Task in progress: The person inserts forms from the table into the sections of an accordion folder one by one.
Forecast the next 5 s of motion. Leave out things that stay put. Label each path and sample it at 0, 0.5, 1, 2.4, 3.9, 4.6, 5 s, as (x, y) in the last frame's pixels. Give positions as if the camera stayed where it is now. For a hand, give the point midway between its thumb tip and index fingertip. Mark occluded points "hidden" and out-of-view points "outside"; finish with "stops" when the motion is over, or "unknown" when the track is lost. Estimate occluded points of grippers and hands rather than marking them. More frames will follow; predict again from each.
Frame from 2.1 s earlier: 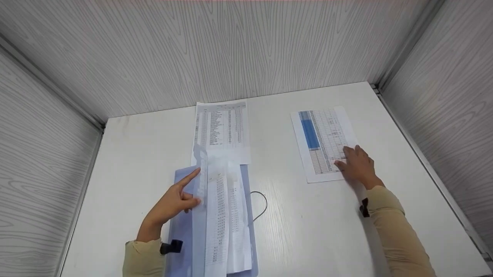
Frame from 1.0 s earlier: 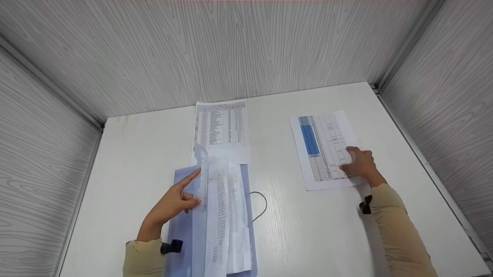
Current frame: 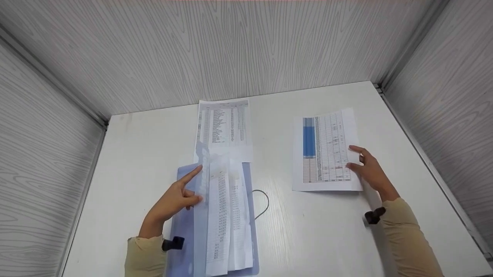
printed form with blue band: (326, 150) (317, 147) (292, 150) (292, 150) (292, 195) (290, 208) (283, 203)
light blue accordion folder: (212, 218) (211, 217) (211, 216) (242, 215) stops
left hand: (200, 179) (199, 179) (196, 179) (217, 175) stops
right hand: (345, 150) (338, 147) (315, 151) (311, 153) (312, 193) (309, 203) (304, 196)

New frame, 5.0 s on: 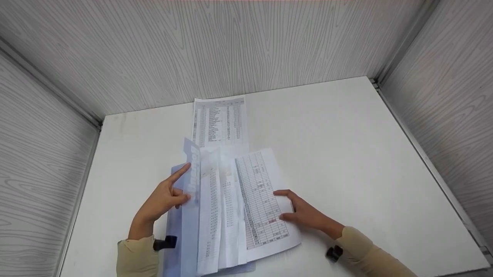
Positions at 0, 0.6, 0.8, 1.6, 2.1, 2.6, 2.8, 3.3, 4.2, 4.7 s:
right hand: (272, 201) (263, 203) (260, 203) (265, 186) (256, 186) (245, 190) (243, 191) (238, 192) (247, 158) (243, 147)

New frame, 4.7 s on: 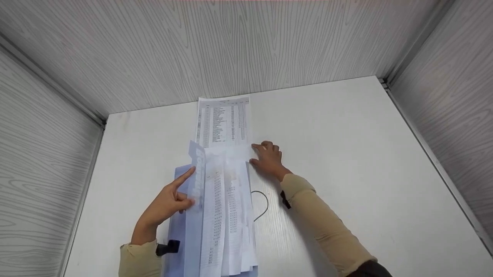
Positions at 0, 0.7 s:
light blue accordion folder: (210, 219) (194, 220)
left hand: (192, 182) (178, 183)

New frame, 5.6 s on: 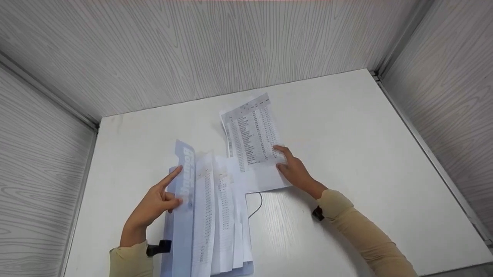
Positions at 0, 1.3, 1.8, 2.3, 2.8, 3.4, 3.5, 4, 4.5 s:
printed form with gray table: (255, 145) (247, 152) (249, 167) (251, 185) (253, 194) (253, 196) (253, 196) (253, 196) (248, 193)
light blue accordion folder: (203, 217) (203, 216) (203, 217) (204, 216) (201, 212) (199, 209) stops
left hand: (179, 181) (178, 180) (178, 180) (180, 180) (178, 175) (176, 170) stops
right hand: (272, 152) (267, 153) (269, 169) (270, 186) (272, 194) (273, 187) (273, 179) (271, 172) (268, 169)

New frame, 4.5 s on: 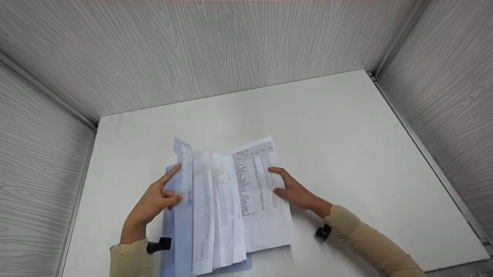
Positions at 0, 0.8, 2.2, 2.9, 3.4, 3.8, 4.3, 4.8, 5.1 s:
printed form with gray table: (248, 199) (246, 207) (249, 206) (242, 207) (240, 207) hidden hidden hidden hidden
left hand: (179, 178) (180, 178) (182, 178) (182, 179) (183, 178) (183, 179) (190, 180) (204, 181) (216, 184)
right hand: (267, 175) (264, 184) (249, 181) (237, 185) (238, 190) stops

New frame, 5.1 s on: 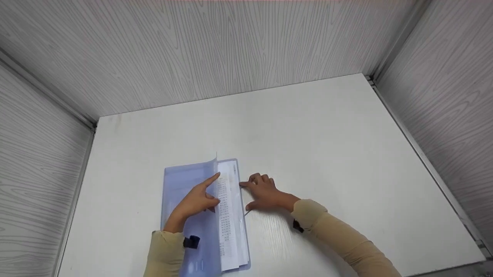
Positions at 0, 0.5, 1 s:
left hand: (216, 184) (226, 186) (221, 190)

